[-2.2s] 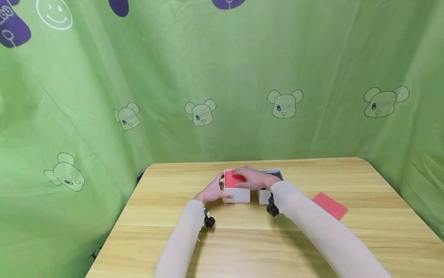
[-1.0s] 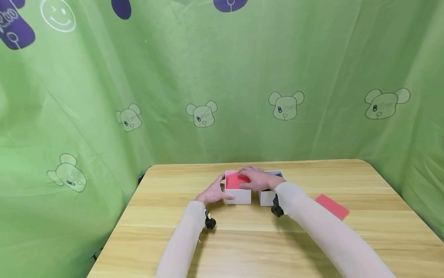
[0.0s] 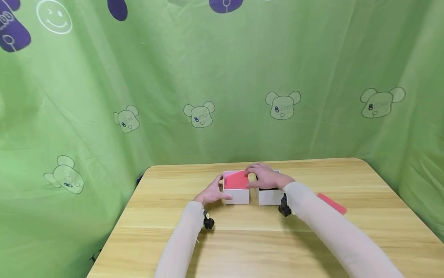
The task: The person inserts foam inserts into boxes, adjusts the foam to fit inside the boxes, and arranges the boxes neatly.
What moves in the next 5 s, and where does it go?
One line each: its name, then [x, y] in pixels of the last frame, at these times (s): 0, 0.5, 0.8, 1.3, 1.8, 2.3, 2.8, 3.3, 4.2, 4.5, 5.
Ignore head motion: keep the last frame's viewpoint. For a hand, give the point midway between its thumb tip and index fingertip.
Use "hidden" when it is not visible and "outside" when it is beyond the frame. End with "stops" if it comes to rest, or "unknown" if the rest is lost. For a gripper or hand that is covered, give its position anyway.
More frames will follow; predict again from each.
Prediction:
red foam square: [332, 204] [332, 204] [332, 204] [332, 204] [332, 204] [332, 204] [332, 204] [332, 204] [326, 211] stops
right hand: [256, 180] [254, 182] [253, 182] [251, 181] [251, 180] [252, 180] [270, 170] [303, 172] [326, 203] stops

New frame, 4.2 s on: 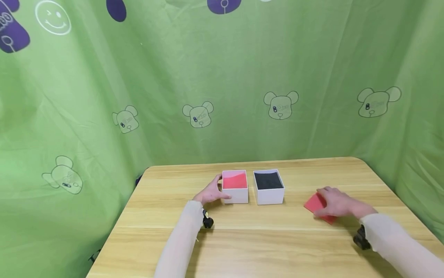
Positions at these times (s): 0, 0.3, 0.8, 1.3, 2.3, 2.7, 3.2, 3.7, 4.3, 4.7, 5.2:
red foam square: [323, 208] [323, 208] [322, 206] [319, 204] [300, 176] [286, 173] [266, 174] [253, 173] [243, 177] [235, 179] [233, 179]
right hand: [324, 202] [326, 205] [326, 204] [323, 202] [309, 174] [296, 171] [276, 171] [262, 172] [252, 175] [247, 177] [244, 178]

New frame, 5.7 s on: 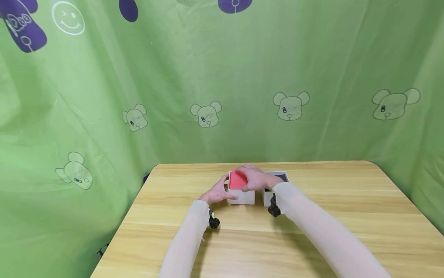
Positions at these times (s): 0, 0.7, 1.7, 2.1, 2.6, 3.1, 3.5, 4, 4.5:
right hand: [248, 179] [245, 179] [245, 180] [248, 180] [250, 181] [254, 180] [256, 180] [260, 182] [260, 184]

